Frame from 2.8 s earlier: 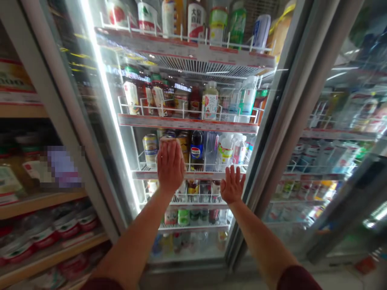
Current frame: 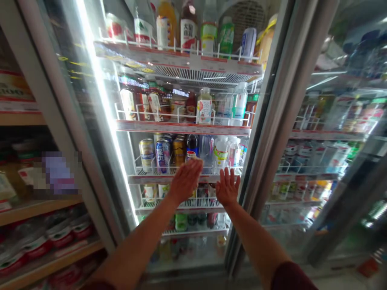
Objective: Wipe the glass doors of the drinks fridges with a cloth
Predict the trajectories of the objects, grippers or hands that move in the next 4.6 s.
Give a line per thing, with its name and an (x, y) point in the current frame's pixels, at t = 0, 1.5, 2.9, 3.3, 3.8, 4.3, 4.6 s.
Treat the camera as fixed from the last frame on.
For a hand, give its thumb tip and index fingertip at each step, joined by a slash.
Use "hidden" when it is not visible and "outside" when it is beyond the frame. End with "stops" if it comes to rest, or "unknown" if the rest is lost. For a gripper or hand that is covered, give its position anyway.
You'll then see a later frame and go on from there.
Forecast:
small beige cloth: (195, 164) (145, 162) (196, 156) (207, 147) (194, 154) (188, 150) (195, 165)
left hand: (196, 177)/(203, 166) (161, 177)/(155, 163) (195, 168)/(205, 158) (203, 157)/(215, 144) (188, 163)/(199, 153) (198, 168)/(192, 146) (177, 167)/(173, 147)
right hand: (218, 182)/(221, 169) (218, 182)/(222, 170) (218, 181)/(222, 170) (218, 182)/(222, 171) (218, 182)/(221, 171) (211, 179)/(215, 165) (198, 179)/(193, 166)

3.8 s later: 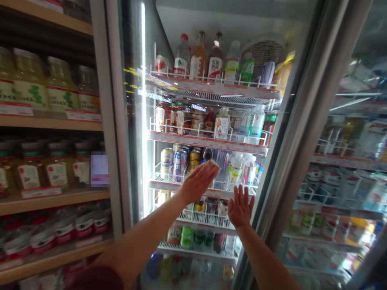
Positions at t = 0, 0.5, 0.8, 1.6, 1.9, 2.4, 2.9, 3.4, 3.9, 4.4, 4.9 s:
small beige cloth: (211, 168) (206, 163) (210, 178) (204, 131) (203, 128) (209, 132) (243, 142) (231, 154) (185, 164) (191, 183) (191, 192)
left hand: (204, 176)/(216, 167) (214, 181)/(210, 159) (195, 177)/(194, 159) (175, 161)/(170, 146) stops
right hand: (231, 199)/(235, 188) (225, 195)/(231, 181) (211, 192)/(209, 178) (200, 152)/(197, 136) (202, 152)/(192, 137) (212, 153)/(204, 137) (235, 161)/(236, 146) (231, 168)/(229, 153) (197, 174)/(185, 162) (207, 185)/(191, 178) (207, 195)/(192, 188)

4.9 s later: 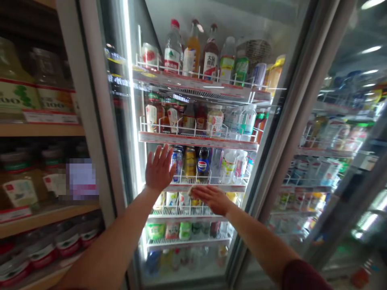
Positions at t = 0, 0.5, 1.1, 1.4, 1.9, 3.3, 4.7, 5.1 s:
small beige cloth: (194, 192) (201, 184) (225, 151) (192, 183) (192, 185) (199, 164) (232, 137) (229, 156)
left hand: (175, 164)/(172, 149) (174, 163)/(171, 150) (174, 164)/(171, 150) (174, 164)/(171, 150) (174, 164)/(171, 150) (174, 163)/(172, 150) (167, 156)/(163, 139) (166, 155)/(163, 139)
right hand: (209, 192)/(195, 188) (212, 187)/(200, 180) (224, 164)/(221, 152) (206, 187)/(194, 180) (207, 188)/(194, 181) (207, 168)/(197, 158) (230, 154)/(227, 141) (232, 167)/(228, 156)

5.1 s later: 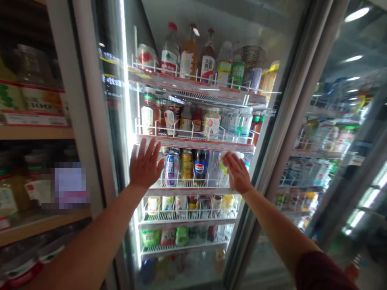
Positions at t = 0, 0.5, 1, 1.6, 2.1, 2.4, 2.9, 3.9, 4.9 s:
small beige cloth: (227, 160) (205, 166) (203, 160) (201, 156) (203, 147) (219, 140) (226, 139) (212, 129) (174, 170)
left hand: (163, 160)/(160, 143) (164, 160)/(160, 144) (164, 174)/(163, 159) (165, 174)/(163, 159) (165, 174)/(162, 159) (166, 174)/(162, 159) (166, 173)/(163, 159) (165, 173)/(163, 160) (179, 180)/(168, 162)
right hand: (231, 170)/(226, 160) (213, 178)/(203, 169) (209, 176)/(201, 166) (202, 177)/(195, 164) (205, 165)/(202, 152) (216, 154)/(215, 140) (225, 157)/(223, 144) (211, 149)/(209, 133) (198, 178)/(197, 161)

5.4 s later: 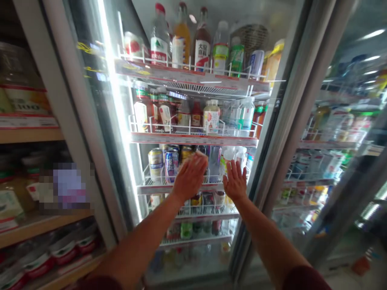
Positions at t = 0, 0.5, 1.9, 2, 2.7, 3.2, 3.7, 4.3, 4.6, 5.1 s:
small beige cloth: (199, 160) (213, 167) (143, 154) (153, 177) (178, 140) (201, 154) (203, 163) (155, 147) (174, 170) (208, 172)
left hand: (199, 170)/(204, 157) (208, 173)/(218, 161) (160, 172)/(153, 156) (161, 184)/(159, 169) (183, 158)/(188, 143) (199, 170)/(208, 158) (200, 177)/(209, 165) (167, 167)/(165, 151) (178, 179)/(178, 165) (204, 180)/(212, 169)

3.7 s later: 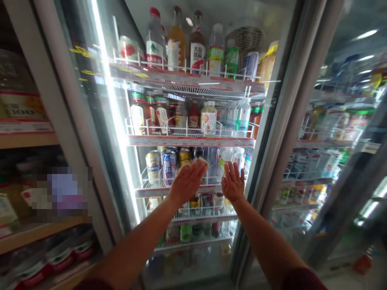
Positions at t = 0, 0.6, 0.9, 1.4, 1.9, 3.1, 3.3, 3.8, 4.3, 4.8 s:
small beige cloth: (200, 164) (151, 149) (171, 172) (206, 173) (206, 170) (192, 152) (191, 149) (178, 138) (145, 158) (150, 168)
left hand: (198, 178)/(206, 166) (164, 169)/(161, 153) (175, 181)/(175, 167) (201, 181)/(210, 170) (204, 177)/(214, 166) (193, 170)/(200, 158) (197, 169)/(202, 154) (189, 158)/(190, 141) (160, 175)/(155, 160) (164, 183)/(162, 170)

